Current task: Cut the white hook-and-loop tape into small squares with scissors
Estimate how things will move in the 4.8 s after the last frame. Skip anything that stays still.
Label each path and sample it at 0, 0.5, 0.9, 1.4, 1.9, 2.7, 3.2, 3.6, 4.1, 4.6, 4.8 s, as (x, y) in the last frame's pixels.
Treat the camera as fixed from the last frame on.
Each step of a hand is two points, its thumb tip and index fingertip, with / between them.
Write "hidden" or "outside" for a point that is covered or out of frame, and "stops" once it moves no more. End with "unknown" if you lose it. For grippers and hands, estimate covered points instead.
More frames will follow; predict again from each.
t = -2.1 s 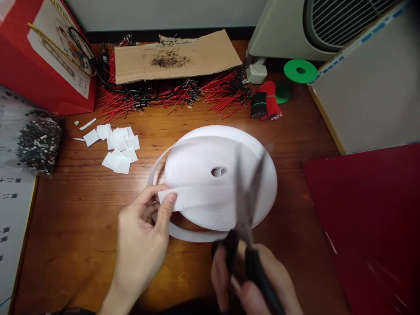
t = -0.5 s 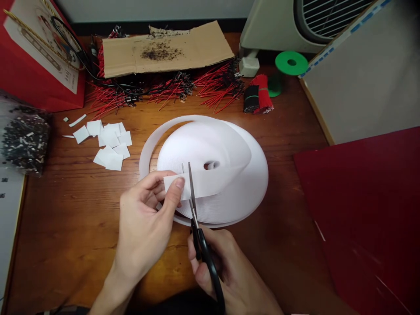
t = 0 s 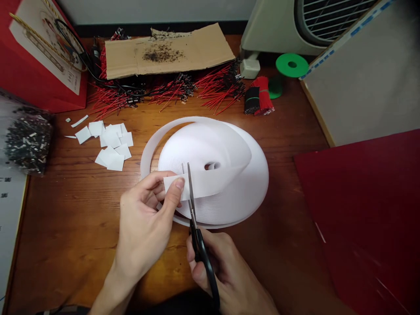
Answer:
black-handled scissors: (195, 227) (197, 226) (195, 225) (197, 223) (200, 219) (199, 218) (203, 208) (198, 207) (203, 203) (201, 205) (202, 206)
white tape square: (176, 188) (178, 190) (174, 190) (178, 195) (183, 198) (182, 203) (145, 180) (102, 163) (109, 172) (114, 180) (113, 182)
white tape square: hidden hidden hidden hidden hidden hidden (150, 181) (110, 159) (119, 162) (126, 165) (126, 165)
left hand: (187, 177)/(187, 185) (188, 179)/(187, 185) (189, 180)/(188, 185) (192, 185)/(191, 190) (194, 187)/(191, 192) (193, 192)/(192, 199) (146, 175)/(143, 173) (100, 156)/(101, 154) (110, 167)/(114, 167) (113, 176)/(129, 173) (119, 174)/(117, 162)
right hand: (183, 261)/(193, 268) (179, 264)/(191, 264) (193, 271)/(194, 269) (198, 269)/(194, 264) (199, 256)/(191, 254) (206, 270)/(189, 255) (210, 248)/(195, 250) (210, 247)/(197, 253) (226, 242)/(201, 254) (225, 246)/(209, 264) (232, 248)/(207, 261)

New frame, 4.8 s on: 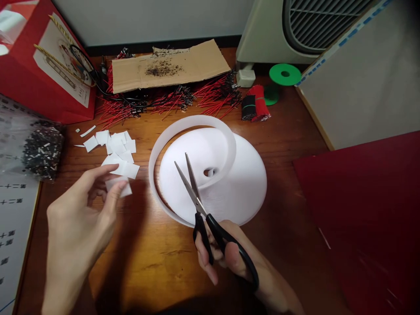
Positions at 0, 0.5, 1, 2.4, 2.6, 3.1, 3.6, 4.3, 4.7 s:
black-handled scissors: (201, 210) (208, 209) (277, 175) (272, 182) (266, 183) (258, 192) (262, 183) stops
white tape square: (119, 187) (185, 200) (180, 198) (187, 197) (189, 193) (189, 192) stops
left hand: (124, 180)/(123, 169) (194, 193)/(187, 201) (186, 186)/(180, 192) (184, 182)/(191, 174) (183, 182)/(193, 177) (177, 181)/(187, 178) (196, 185)/(191, 182) (198, 189)/(189, 172) (198, 188)/(190, 186)
right hand: (227, 249)/(207, 264) (255, 232)/(222, 276) (265, 193)/(221, 197) (201, 189)/(222, 189) (196, 194)/(223, 192) (185, 206)/(216, 200) (192, 198)/(218, 192) (197, 187)/(216, 189) (197, 192)/(219, 190)

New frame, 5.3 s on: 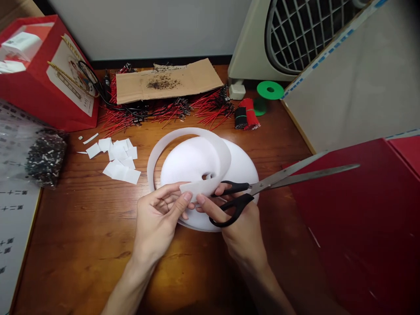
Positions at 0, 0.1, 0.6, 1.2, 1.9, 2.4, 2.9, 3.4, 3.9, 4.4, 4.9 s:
black-handled scissors: (256, 188) (256, 187) (245, 204) (205, 241) (202, 230) (203, 230) (200, 232) (197, 233) (196, 232) (195, 230) (193, 229)
white tape square: (190, 192) (189, 193) (178, 186) (182, 192) (186, 193) (186, 194) (185, 195) (182, 195) (182, 193) (180, 191) (178, 191)
left hand: (203, 200)/(193, 189) (202, 198)/(192, 192) (189, 183)/(184, 197) (192, 188)/(191, 199) (197, 187)/(196, 194) (196, 189)/(194, 200) (195, 190)/(193, 198) (193, 189)/(190, 198) (193, 185)/(186, 202) (191, 185)/(185, 204) (188, 185)/(185, 202)
right hand: (196, 194)/(215, 193) (197, 194)/(215, 193) (226, 237)/(215, 247) (204, 261)/(206, 280) (198, 250)/(201, 274) (199, 251)/(201, 271) (193, 253)/(195, 271) (190, 252)/(194, 271) (189, 252)/(187, 269) (190, 250)/(188, 272) (183, 250)/(186, 272)

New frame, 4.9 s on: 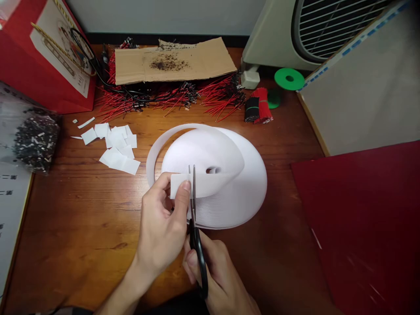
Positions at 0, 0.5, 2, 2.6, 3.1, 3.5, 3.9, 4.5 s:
black-handled scissors: (194, 225) (197, 228) (197, 225) (198, 221) (198, 219) (199, 219) (202, 219) (201, 216)
white tape square: (181, 186) (180, 185) (182, 189) (182, 191) (183, 193) (184, 195) (186, 198) (186, 199)
left hand: (192, 179)/(188, 197) (191, 178)/(188, 196) (195, 181)/(193, 197) (193, 182)/(192, 202) (195, 186)/(194, 206) (196, 188)/(192, 208) (199, 189)/(194, 209) (200, 190)/(195, 211)
right hand: (183, 247)/(184, 268) (188, 253)/(185, 268) (187, 248)/(185, 268) (189, 245)/(199, 268) (190, 248)/(187, 262) (188, 244)/(202, 270) (199, 251)/(199, 258) (195, 250)/(199, 261)

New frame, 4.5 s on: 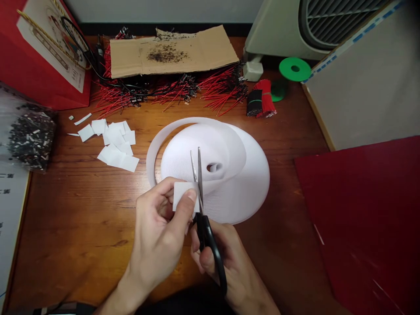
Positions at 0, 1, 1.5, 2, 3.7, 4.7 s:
black-handled scissors: (201, 214) (200, 235) (199, 247) (265, 216) hidden (195, 227)
white tape square: (186, 197) (104, 163) (166, 230) (178, 199) (176, 188) (175, 189)
white tape square: (186, 199) (109, 155) stops
left hand: (200, 188)/(195, 209) (112, 159)/(106, 151) (171, 226)/(164, 236) (184, 191)/(176, 198) (178, 182)/(175, 177) (181, 183)/(175, 179)

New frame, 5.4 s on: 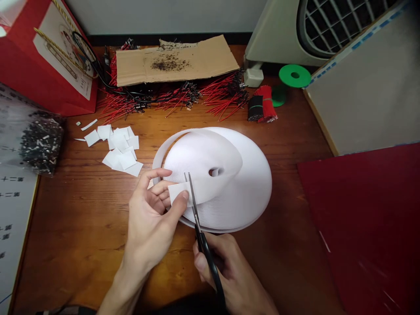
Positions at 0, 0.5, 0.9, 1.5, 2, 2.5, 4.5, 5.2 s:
white tape square: (180, 195) (182, 199) (186, 204) (187, 205) (186, 204) (187, 206) hidden hidden
left hand: (191, 188)/(170, 174) (195, 195)/(164, 177) (198, 199)/(166, 182) (197, 198)/(167, 186) (198, 199)/(186, 191) (196, 200)/(192, 196) (196, 221)/(213, 227) (197, 203)/(194, 212)
right hand: (188, 253)/(200, 270) (187, 253)/(201, 273) (192, 251)/(198, 269) (198, 252)/(191, 258) (196, 246)/(203, 266) (195, 244)/(189, 251) unknown

